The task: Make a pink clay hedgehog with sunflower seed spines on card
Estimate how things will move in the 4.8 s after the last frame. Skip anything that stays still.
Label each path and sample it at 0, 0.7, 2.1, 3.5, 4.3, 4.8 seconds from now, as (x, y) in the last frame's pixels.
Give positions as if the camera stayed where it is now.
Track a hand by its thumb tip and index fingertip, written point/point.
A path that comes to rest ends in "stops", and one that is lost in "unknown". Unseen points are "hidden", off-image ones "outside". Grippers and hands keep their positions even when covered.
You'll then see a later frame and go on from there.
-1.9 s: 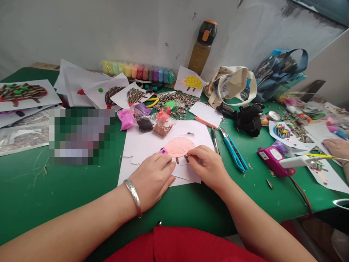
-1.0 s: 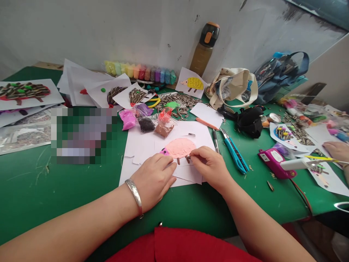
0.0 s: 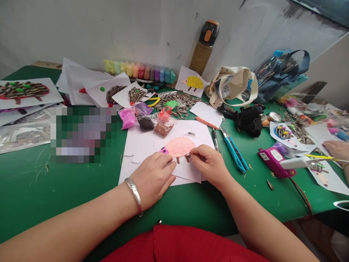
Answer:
bag of brown clay: (164, 126) (164, 126) (164, 126) (163, 117) (165, 108) (165, 108)
bag of black clay: (146, 123) (146, 123) (146, 123) (148, 110) (153, 109) (150, 114)
sunflower seed: (188, 154) (189, 155) (201, 143) (192, 130) stops
left hand: (173, 175)/(177, 169) (174, 175)/(178, 167) (175, 175)/(176, 170) (160, 122)/(153, 124) (161, 118)/(160, 122) (159, 142)/(164, 145)
right hand: (194, 156)/(189, 158) (194, 158)/(189, 159) (204, 144)/(203, 138) (196, 131)/(188, 130) stops

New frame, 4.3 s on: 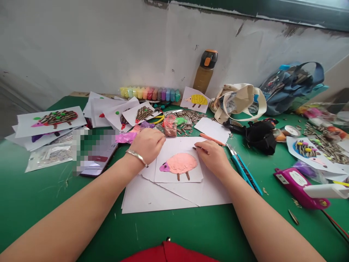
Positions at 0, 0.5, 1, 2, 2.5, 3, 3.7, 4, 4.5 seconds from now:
left hand: (165, 138)/(165, 140) (162, 162)/(168, 164) (164, 163)/(168, 165) (161, 161)/(167, 165) (158, 160)/(167, 165) (154, 162)/(166, 166) stops

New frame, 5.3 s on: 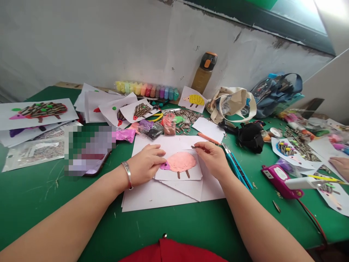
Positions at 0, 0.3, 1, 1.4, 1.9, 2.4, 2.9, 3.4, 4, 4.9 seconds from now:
sunflower seed: (193, 147) (179, 155) (168, 160) stops
sunflower seed: hidden hidden hidden hidden hidden (194, 145) (196, 140) (172, 162) stops
right hand: (198, 149)/(194, 146) (186, 156)/(179, 155) (172, 158)/(168, 161) (171, 160)/(169, 164) (173, 159)/(167, 161) (198, 146)/(193, 150) (197, 143)/(194, 145) (176, 162)/(172, 167) (174, 160)/(172, 166) (178, 160)/(175, 163)

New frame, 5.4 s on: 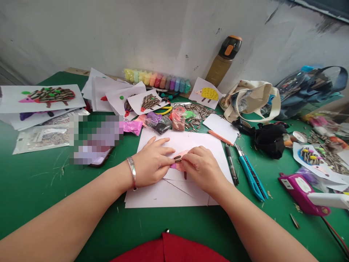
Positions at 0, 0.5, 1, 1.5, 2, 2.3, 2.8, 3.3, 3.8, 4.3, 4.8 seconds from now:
sunflower seed: hidden hidden hidden hidden hidden hidden (191, 120) (197, 128) (190, 149) (186, 158) (185, 163)
left hand: (168, 165)/(177, 168) (168, 164)/(176, 164) (170, 166)/(175, 169) (170, 165)/(176, 165) (170, 165)/(174, 168) (169, 163)/(173, 165) (167, 157)/(171, 161) (168, 157)/(172, 160) stops
right hand: (184, 160)/(182, 165) (184, 159)/(182, 164) (182, 158)/(181, 164) (185, 157)/(181, 162) (185, 156)/(181, 162) (199, 141)/(194, 144) (193, 124)/(191, 127) (203, 129)/(194, 129) (195, 156)/(188, 153) (192, 159)/(185, 162) (186, 163)/(181, 165)

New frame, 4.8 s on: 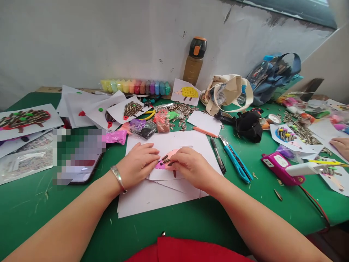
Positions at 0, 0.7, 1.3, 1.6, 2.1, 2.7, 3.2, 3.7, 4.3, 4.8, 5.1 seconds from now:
left hand: (157, 162)/(161, 163) (161, 164)/(164, 158) (163, 163)/(165, 153) stops
right hand: (172, 164)/(167, 166) (168, 165)/(166, 167) (168, 164)/(166, 168) (167, 165)/(165, 169) (172, 163)/(172, 171) (172, 163)/(170, 169) (170, 163)/(172, 168) (172, 161)/(174, 167) (172, 162)/(175, 169) stops

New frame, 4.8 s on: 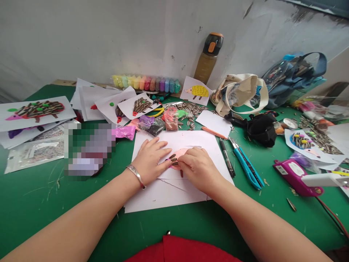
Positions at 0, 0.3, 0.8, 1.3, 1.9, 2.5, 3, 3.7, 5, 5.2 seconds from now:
sunflower seed: hidden hidden hidden hidden hidden (188, 121) (189, 155) (180, 167) (175, 168) (174, 167)
right hand: (180, 160)/(182, 168) (180, 161)/(181, 168) (187, 157)/(187, 165) (189, 156)/(186, 161) (199, 127)/(192, 128) (193, 125)/(191, 129) (195, 154)/(190, 153) (185, 167)/(177, 168) (179, 167)/(176, 169) (178, 167)/(175, 168)

